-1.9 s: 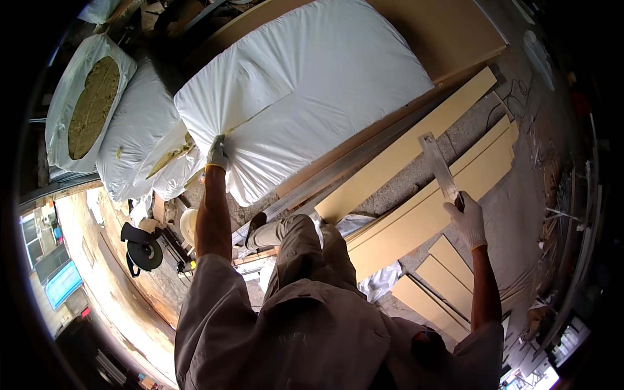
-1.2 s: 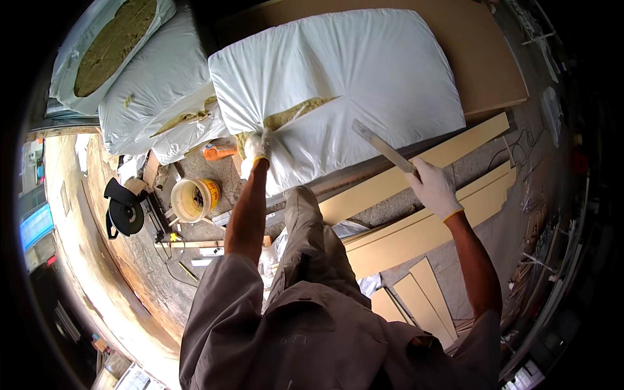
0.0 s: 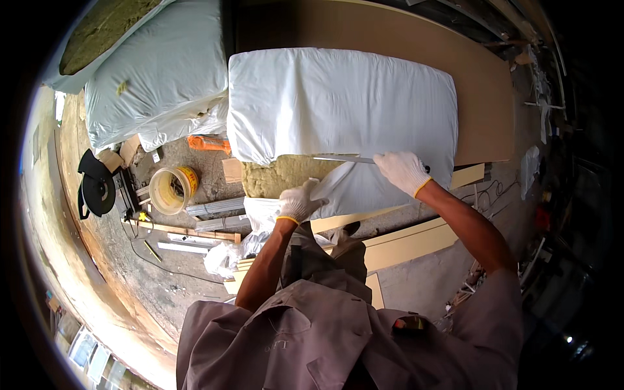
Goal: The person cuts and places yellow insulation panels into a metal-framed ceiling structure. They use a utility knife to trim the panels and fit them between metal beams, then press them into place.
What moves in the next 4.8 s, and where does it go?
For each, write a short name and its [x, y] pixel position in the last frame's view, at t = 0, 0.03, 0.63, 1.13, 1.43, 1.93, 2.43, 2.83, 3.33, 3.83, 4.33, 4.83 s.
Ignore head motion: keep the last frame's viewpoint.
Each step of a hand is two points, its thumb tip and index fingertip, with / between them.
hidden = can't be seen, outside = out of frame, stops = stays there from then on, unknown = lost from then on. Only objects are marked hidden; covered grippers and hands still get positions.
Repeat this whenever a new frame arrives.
broad-bladed knife with dark handle: [361, 160] [365, 161] [427, 153] [380, 157] [404, 150] [430, 152] [438, 162] [460, 162] [485, 179] [476, 193] [472, 175] [456, 163]
insulation bale in white plastic wrap: [339, 132] [341, 132] [359, 134] [347, 130] [346, 133] [346, 133] [348, 135] [354, 134] [361, 129] [378, 135] [380, 134] [368, 125]
left hand: [319, 200]/[308, 191] [327, 199]/[316, 190] [338, 201]/[333, 195] [367, 172]/[362, 173] [373, 179]/[369, 177] [386, 186]/[380, 187] [414, 182]/[406, 181] [423, 202]/[419, 193] [427, 201]/[426, 193] [443, 169]/[446, 165] [449, 167]/[438, 167] [447, 171]/[442, 170]
right hand: [382, 163]/[383, 163] [386, 163]/[387, 162] [441, 156]/[439, 153] [398, 155]/[397, 155] [419, 149]/[417, 148] [442, 156]/[440, 154] [454, 161]/[454, 159] [480, 166]/[479, 164] [490, 186]/[491, 184] [480, 207]/[480, 209] [478, 181]/[477, 180] [465, 164]/[465, 164]

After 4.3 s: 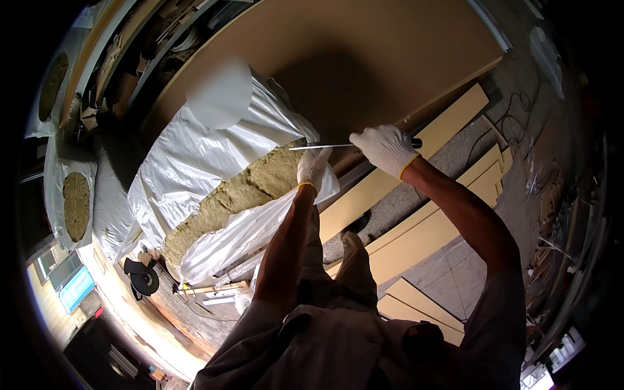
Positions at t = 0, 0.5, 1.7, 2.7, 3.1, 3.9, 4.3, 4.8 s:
broad-bladed knife with dark handle: [341, 145] [336, 136] [392, 165] [413, 278] [384, 256] [395, 279] [403, 294] [390, 284]
insulation bale in white plastic wrap: [229, 175] [225, 168] [238, 175] [222, 190] [219, 197] [230, 190] stops
left hand: [325, 151]/[322, 157] [332, 156]/[331, 156] [354, 225]/[350, 201] [198, 256]/[205, 263] [223, 280]/[227, 281] [204, 253]/[219, 237] [194, 256]/[210, 243] [144, 246]/[108, 258]
right hand: [362, 145]/[364, 144] [352, 127]/[356, 125] [398, 185]/[405, 190] [412, 288]/[414, 293] [384, 271]/[390, 273] [390, 293]/[391, 296] [396, 304]/[396, 307] [384, 295]/[383, 298]

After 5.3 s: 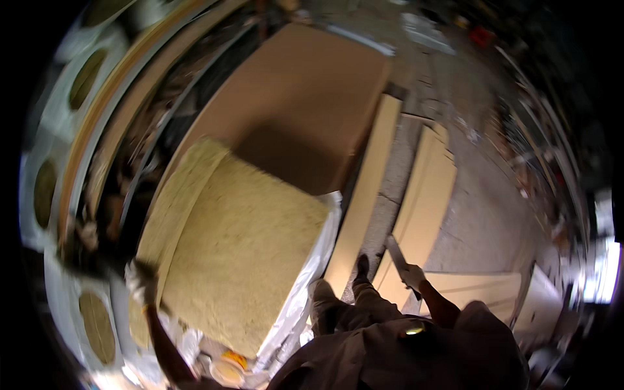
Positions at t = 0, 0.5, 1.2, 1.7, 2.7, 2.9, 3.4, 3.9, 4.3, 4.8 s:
broad-bladed knife with dark handle: [399, 259] [410, 277] [402, 279] [429, 285] [459, 321] [486, 309] [519, 289] [533, 282] [541, 273] [567, 271]
whole yellow insulation panel: [168, 219] [181, 146] hidden hidden [528, 167] [537, 183] [553, 205] [561, 218] [563, 223] [571, 232]
yellow insulation panel: [185, 226] [199, 167] [194, 74] [469, 82] [520, 184] [530, 199] [549, 217] [559, 226] [561, 229] [570, 235]
left hand: [150, 270]/[132, 256] [141, 200]/[128, 175] [48, 133]/[56, 87] [493, 12]/outside [526, 168]/[525, 150] [534, 182]/[537, 169] [549, 205]/[553, 196] [559, 217]/[560, 210] [562, 221]/[562, 216] [571, 230]/[572, 226]
right hand: [401, 271]/[400, 274] [407, 289]/[405, 290] [397, 291]/[396, 291] [422, 290]/[419, 291] [458, 317]/[456, 318] [483, 307]/[484, 305] [517, 285]/[518, 285] [533, 275]/[531, 277] [541, 269]/[540, 270] [567, 270]/[566, 270]

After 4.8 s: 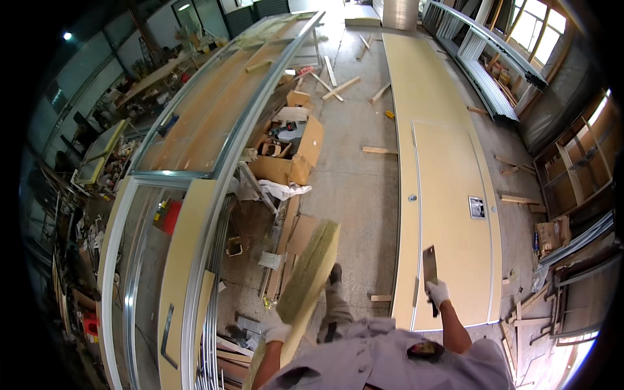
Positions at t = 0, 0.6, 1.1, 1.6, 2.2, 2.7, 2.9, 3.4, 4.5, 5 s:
broad-bladed knife with dark handle: [431, 273] [425, 204] [418, 117] [409, 88] [394, 56] [375, 54] [370, 50] [365, 51] [339, 50] [344, 59]
whole yellow insulation panel: [293, 297] [320, 183] [333, 137] [340, 123] [349, 117] [349, 114] [345, 113] [342, 113] [320, 123] [320, 123]
yellow insulation panel: [305, 304] [335, 161] [344, 108] [348, 94] [349, 88] [346, 86] [343, 85] [341, 82] [362, 84] [378, 93]
left hand: [291, 322]/[272, 307] [322, 165]/[312, 157] [337, 109]/[328, 105] [344, 96]/[336, 94] [346, 91]/[343, 91] [350, 90]/[335, 91] [346, 84]/[333, 90] [339, 85]/[327, 89] [367, 83]/[371, 89] [393, 88]/[397, 95]
right hand: [428, 284]/[428, 287] [422, 210]/[422, 212] [416, 123]/[417, 125] [411, 91]/[412, 92] [396, 56]/[398, 57] [378, 53]/[380, 54] [374, 49]/[376, 51] [369, 49]/[370, 50] [342, 47]/[343, 47] [346, 55]/[346, 55]

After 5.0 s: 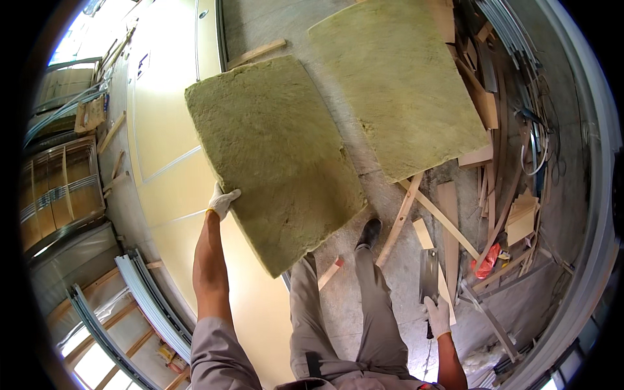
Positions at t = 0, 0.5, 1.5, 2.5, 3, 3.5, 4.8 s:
broad-bladed knife with dark handle: [429, 283] [373, 234] [276, 73] [273, 68] [272, 66] [278, 81] [360, 242]
yellow insulation panel: [278, 161] [285, 154] [279, 141] [279, 141] [279, 141] [279, 141] [270, 162]
left hand: [239, 191]/[229, 177] [244, 188]/[238, 177] [254, 164]/[243, 147] [276, 152]/[271, 126] [279, 153]/[273, 127] [279, 152]/[273, 126] [262, 164]/[243, 153]
right hand: [427, 298]/[427, 301] [371, 250]/[371, 252] [278, 86]/[283, 81] [275, 81]/[280, 76] [276, 79]/[281, 74] [281, 96]/[286, 88] [353, 259]/[358, 263]

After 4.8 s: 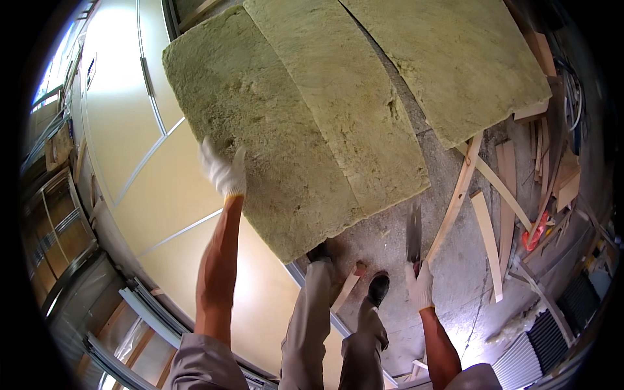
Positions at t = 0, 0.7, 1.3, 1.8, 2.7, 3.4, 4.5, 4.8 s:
broad-bladed knife with dark handle: [414, 239] [446, 256] [428, 294] [424, 328] hidden hidden hidden hidden
yellow insulation panel: [261, 141] [238, 151] [211, 159] stops
narrow yellow insulation strip: [346, 102] [346, 102] [346, 102] [371, 101] hidden hidden hidden hidden
left hand: [248, 146]/[215, 136] [176, 193]/[183, 181] [319, 190]/[297, 174] [368, 151]/[366, 158] unknown
right hand: [408, 266]/[414, 269] [430, 284]/[432, 289] [418, 313]/[419, 318] [414, 340]/[413, 345] unknown

